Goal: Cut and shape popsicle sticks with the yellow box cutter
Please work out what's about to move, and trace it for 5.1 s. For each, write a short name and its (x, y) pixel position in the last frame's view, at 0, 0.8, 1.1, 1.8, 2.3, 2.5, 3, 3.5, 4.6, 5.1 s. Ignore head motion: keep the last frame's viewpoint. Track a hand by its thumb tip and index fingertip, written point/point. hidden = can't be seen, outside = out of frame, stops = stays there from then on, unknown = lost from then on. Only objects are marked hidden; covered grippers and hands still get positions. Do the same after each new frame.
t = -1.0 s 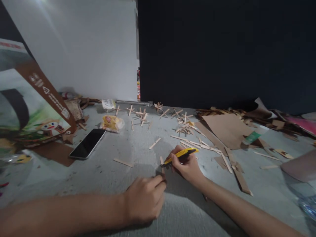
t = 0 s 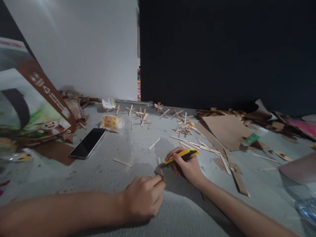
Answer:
yellow and black box cutter: (182, 155) (180, 158) (181, 159) (183, 161) (183, 162) (183, 161) (184, 155) (178, 148) stops
right hand: (170, 151)/(168, 160) (168, 154)/(165, 159) (169, 153)/(169, 161) (170, 152)/(166, 158) (165, 158)/(167, 161) (164, 158)/(167, 160) (166, 153)/(165, 153) (165, 153)/(172, 147) (163, 156)/(171, 162) (164, 156)/(173, 164)

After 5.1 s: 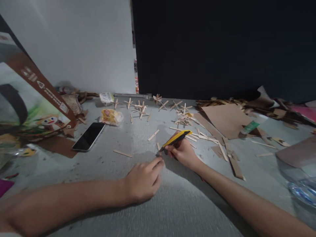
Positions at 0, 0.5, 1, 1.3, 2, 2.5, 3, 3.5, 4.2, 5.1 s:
yellow and black box cutter: (174, 140) (176, 139) (176, 140) (176, 139) (177, 136) (164, 140) (170, 134) (166, 144) (167, 143) (164, 150)
wooden popsicle stick: (159, 151) (159, 151) (160, 153) (159, 154) (160, 161) (155, 150) (152, 142) (157, 148) (151, 138) (148, 138)
left hand: (157, 174)/(166, 165) (157, 176)/(167, 167) (158, 176)/(166, 172) (159, 177)/(168, 172) (162, 168)/(158, 160) (141, 156)/(147, 158) (146, 147)/(148, 150) (150, 152)/(151, 153) (155, 147)/(155, 146) (154, 143)/(148, 144)
right hand: (162, 146)/(170, 153) (163, 145)/(170, 149) (160, 147)/(169, 153) (169, 137)/(168, 141) (181, 129)/(184, 131) (164, 142)/(169, 140) (171, 138)/(172, 130) (160, 149)/(160, 149) (164, 147)/(161, 142) (161, 152)/(154, 146)

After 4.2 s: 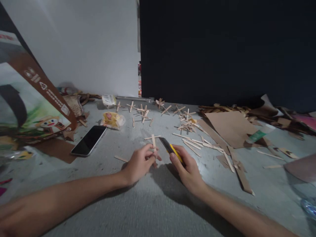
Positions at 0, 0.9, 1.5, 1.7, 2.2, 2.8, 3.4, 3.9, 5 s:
yellow and black box cutter: (171, 151) (168, 158) (171, 155) (175, 150) (176, 150) (175, 151) (174, 150) (175, 150) (182, 150)
wooden popsicle stick: (154, 144) (152, 144) (153, 143) (156, 155) (160, 158) (157, 166) (159, 166) (161, 167) (165, 167)
left hand: (159, 154)/(158, 153) (157, 150)/(151, 150) (159, 151)/(155, 150) (158, 151)/(155, 154) (158, 160)/(161, 156) (156, 160)/(164, 158) (158, 160)/(167, 159) (160, 166)/(167, 160) (168, 179)/(171, 163)
right hand: (169, 155)/(165, 150) (165, 160)/(157, 153) (168, 151)/(164, 154) (172, 147)/(170, 148) (173, 146)/(172, 151) (173, 147)/(172, 151) (172, 147)/(172, 154) (172, 147)/(171, 152) (178, 153)/(185, 160)

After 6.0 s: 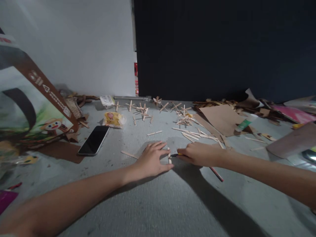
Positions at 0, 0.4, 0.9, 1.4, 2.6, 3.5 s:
yellow and black box cutter: (179, 155) (178, 155) (179, 155) (179, 156) (176, 154) (171, 154)

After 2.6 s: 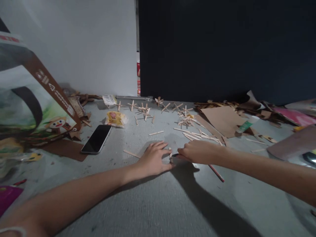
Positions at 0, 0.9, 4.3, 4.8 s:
right hand: (179, 156)/(184, 156) (174, 155)/(180, 155) (174, 155)/(174, 150) unknown

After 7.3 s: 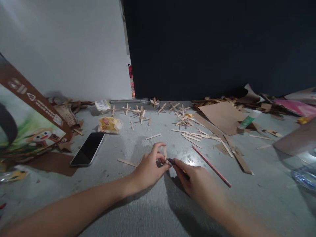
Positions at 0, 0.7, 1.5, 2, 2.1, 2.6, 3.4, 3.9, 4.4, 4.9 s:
yellow and black box cutter: (180, 169) (182, 172) (180, 171) (187, 166) (187, 164) (192, 160) (186, 160) (181, 161) stops
wooden popsicle stick: (165, 155) (164, 155) (164, 154) (163, 154) (165, 155) (168, 162) (172, 174) (170, 170) stops
left hand: (168, 165)/(167, 146) (166, 164)/(168, 146) (167, 164)/(167, 143) (167, 151)/(162, 153) (168, 151)/(163, 155) (173, 162)/(170, 172) (174, 175)/(175, 165) (175, 177)/(174, 164) (175, 177)/(173, 162) (176, 178)/(173, 165)
right hand: (175, 167)/(169, 167) (172, 166)/(170, 176) (172, 167)/(170, 174) (172, 161)/(181, 168) (174, 158)/(182, 167) (178, 152)/(183, 160) (187, 161)/(184, 163) (181, 162)/(184, 166) (183, 163)/(183, 166) (180, 164)/(181, 165)

